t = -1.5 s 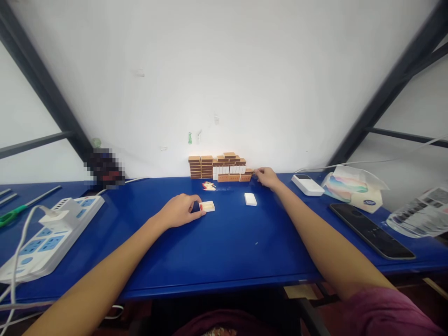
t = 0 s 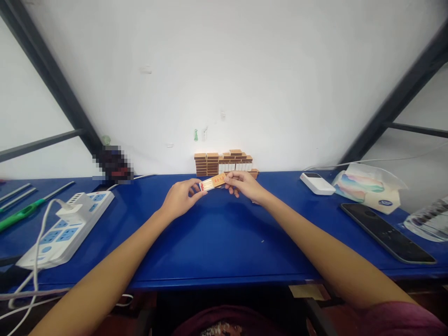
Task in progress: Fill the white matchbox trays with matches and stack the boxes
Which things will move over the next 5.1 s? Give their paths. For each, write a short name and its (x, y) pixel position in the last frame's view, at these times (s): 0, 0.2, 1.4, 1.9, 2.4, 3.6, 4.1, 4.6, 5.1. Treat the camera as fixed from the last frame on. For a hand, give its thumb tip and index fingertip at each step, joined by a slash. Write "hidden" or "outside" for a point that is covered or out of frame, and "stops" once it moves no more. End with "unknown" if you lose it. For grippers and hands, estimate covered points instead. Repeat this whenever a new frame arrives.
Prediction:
orange-brown matchbox sleeve: (218, 179) (218, 179) (199, 151) stops
white matchbox tray: (256, 196) (256, 196) (256, 196) (256, 196) (256, 196) (216, 206) (218, 209) stops
bunch of red-tipped matches: (215, 184) (215, 184) (215, 184) (215, 184) (215, 184) (213, 185) (223, 196) stops
left hand: (206, 193)/(203, 184) (206, 193)/(203, 184) (200, 157)/(195, 155) (200, 157)/(195, 150) (205, 174)/(204, 166) (216, 214)/(211, 206) (215, 215)/(213, 208) stops
right hand: (222, 179)/(227, 185) (222, 179)/(222, 174) (226, 172)/(224, 179) (228, 169)/(228, 181) (249, 186)/(259, 187) (216, 188)/(218, 186) (226, 200)/(232, 199) stops

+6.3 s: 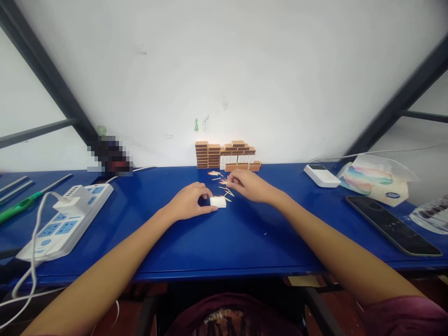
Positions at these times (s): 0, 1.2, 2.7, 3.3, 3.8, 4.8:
bunch of red-tipped matches: (225, 189) (220, 199) (226, 197) (226, 194) (220, 200) (219, 204)
right hand: (227, 184)/(231, 187) (221, 200)/(226, 199) (227, 197)/(235, 192) (229, 196)/(233, 196) (225, 199)/(227, 200) (220, 205)/(219, 204)

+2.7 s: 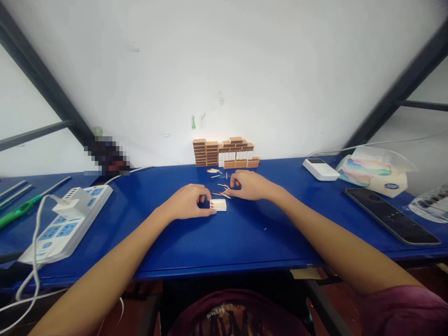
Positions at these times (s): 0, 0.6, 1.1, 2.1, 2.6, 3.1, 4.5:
bunch of red-tipped matches: (225, 194) (224, 192) (219, 197) (217, 202) (217, 202) hidden hidden
right hand: (226, 194)/(233, 189) (228, 193)/(232, 194) (224, 197)/(226, 198) (219, 202)/(218, 202) (220, 202)/(223, 203) (220, 188)/(223, 189) (223, 174)/(224, 177)

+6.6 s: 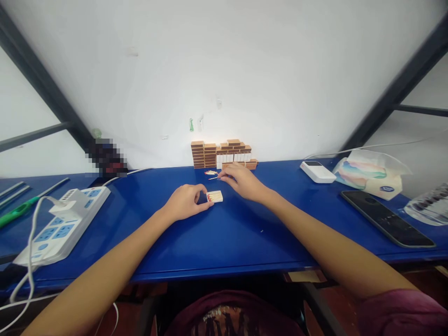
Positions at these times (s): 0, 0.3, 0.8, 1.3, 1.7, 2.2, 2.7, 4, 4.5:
single match: (219, 178) (217, 190) hidden hidden hidden hidden hidden hidden hidden
right hand: (222, 177)/(219, 181) (211, 185)/(217, 186) (217, 185)/(220, 189) (220, 178)/(228, 179) (227, 178)/(229, 182) (220, 196)/(222, 196) (219, 196)/(222, 199) (212, 182)/(210, 170) (209, 180)/(212, 178)

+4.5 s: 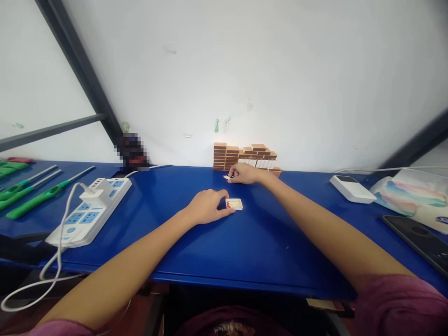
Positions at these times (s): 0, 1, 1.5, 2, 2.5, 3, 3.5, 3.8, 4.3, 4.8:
bunch of red-tipped matches: (229, 177) (244, 198) (243, 197) (242, 198) (235, 199) (233, 205) (232, 205) hidden hidden hidden
right hand: (228, 182)/(231, 180) (250, 200)/(255, 200) (243, 200)/(247, 201) (243, 199)/(246, 200) (237, 200)/(240, 203) (234, 205)/(239, 208) (236, 205)/(239, 208) (239, 201)/(246, 205) (243, 193)/(248, 196) (248, 209)/(252, 210)

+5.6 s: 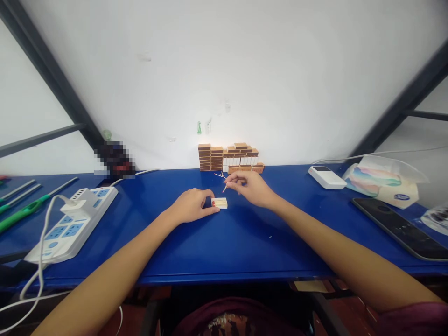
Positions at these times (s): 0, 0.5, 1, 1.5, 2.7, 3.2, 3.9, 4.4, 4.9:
single match: (225, 188) (219, 197) hidden hidden hidden hidden hidden hidden hidden
few loose matches: (220, 175) (220, 175) (220, 175) (219, 175) (216, 178) (214, 176) (213, 179) (219, 198) hidden
right hand: (227, 183)/(225, 185) (219, 195)/(219, 196) (229, 171)/(227, 174) (225, 173)/(222, 174) (222, 179)/(227, 181) (214, 176)/(220, 179) (215, 179)/(222, 184) (223, 199)/(225, 200) (224, 200)/(224, 201)

